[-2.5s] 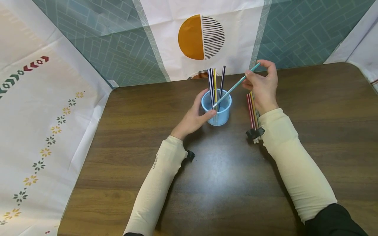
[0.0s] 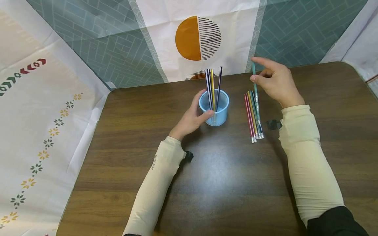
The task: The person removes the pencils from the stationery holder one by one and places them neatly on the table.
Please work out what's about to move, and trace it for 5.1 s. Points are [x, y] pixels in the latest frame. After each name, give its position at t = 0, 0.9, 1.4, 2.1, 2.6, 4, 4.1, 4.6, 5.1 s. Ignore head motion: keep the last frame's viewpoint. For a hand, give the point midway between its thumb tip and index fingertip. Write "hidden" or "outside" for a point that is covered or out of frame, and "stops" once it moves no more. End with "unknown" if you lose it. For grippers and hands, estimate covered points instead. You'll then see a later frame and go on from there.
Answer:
teal pencil: [256, 92] [259, 94] [265, 104] [264, 113] [262, 113] [259, 115] stops
right hand: [250, 67] [250, 68] [258, 79] [259, 93] [257, 94] [253, 95] stops

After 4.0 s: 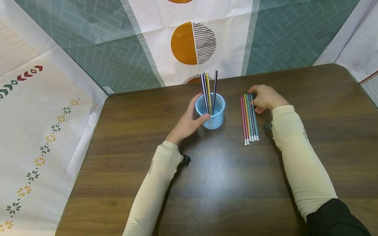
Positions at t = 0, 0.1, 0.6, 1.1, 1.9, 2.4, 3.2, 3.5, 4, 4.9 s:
dark blue pencil: [214, 94] [214, 94] [214, 94] [214, 94] [214, 94] [214, 94] [212, 93] [214, 93] [219, 92] [223, 90]
right hand: [248, 97] [248, 97] [249, 97] [248, 98] [249, 96] [224, 82] [211, 91] [213, 91] [218, 90] [219, 85]

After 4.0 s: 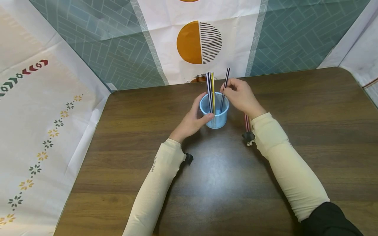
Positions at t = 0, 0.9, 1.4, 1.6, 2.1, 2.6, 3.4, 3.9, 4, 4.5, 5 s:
dark blue pencil: [224, 92] [228, 90] [229, 90] [229, 90] [227, 91] [227, 91] [228, 92] [226, 93] [226, 93] [229, 92] [237, 87]
right hand: [223, 90] [225, 85] [226, 85] [226, 85] [227, 83] [230, 73] [230, 74] [230, 75] [230, 75] [238, 74] [251, 69]

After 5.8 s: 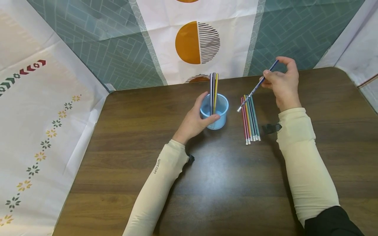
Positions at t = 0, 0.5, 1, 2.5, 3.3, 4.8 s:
dark blue pencil: [258, 86] [265, 94] [267, 105] [260, 119] [259, 118] [265, 117]
right hand: [269, 64] [267, 70] [264, 82] [254, 99] [255, 100] [261, 101]

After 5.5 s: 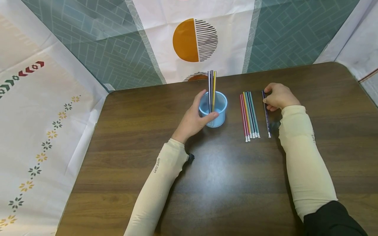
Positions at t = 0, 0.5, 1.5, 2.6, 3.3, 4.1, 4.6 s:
dark blue pencil: [266, 114] [261, 114] [256, 114] hidden hidden hidden hidden
yellow pencil: [214, 92] [214, 92] [214, 92] [215, 92] [223, 91] [229, 87] [227, 88]
right hand: [263, 96] [258, 96] [252, 95] [211, 90] [220, 90] [225, 85] [225, 76]

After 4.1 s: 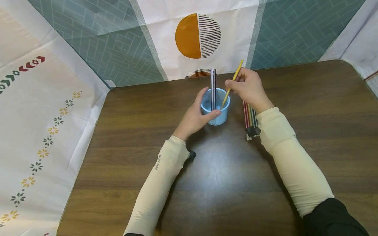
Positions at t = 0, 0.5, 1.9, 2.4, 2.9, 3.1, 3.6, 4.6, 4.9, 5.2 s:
yellow pencil: [232, 84] [230, 86] [231, 87] [251, 77] [273, 76] [276, 81] [275, 93] [269, 119] stops
right hand: [228, 83] [228, 74] [241, 67] [265, 57] [286, 54] [285, 58] [277, 68] [262, 94] stops

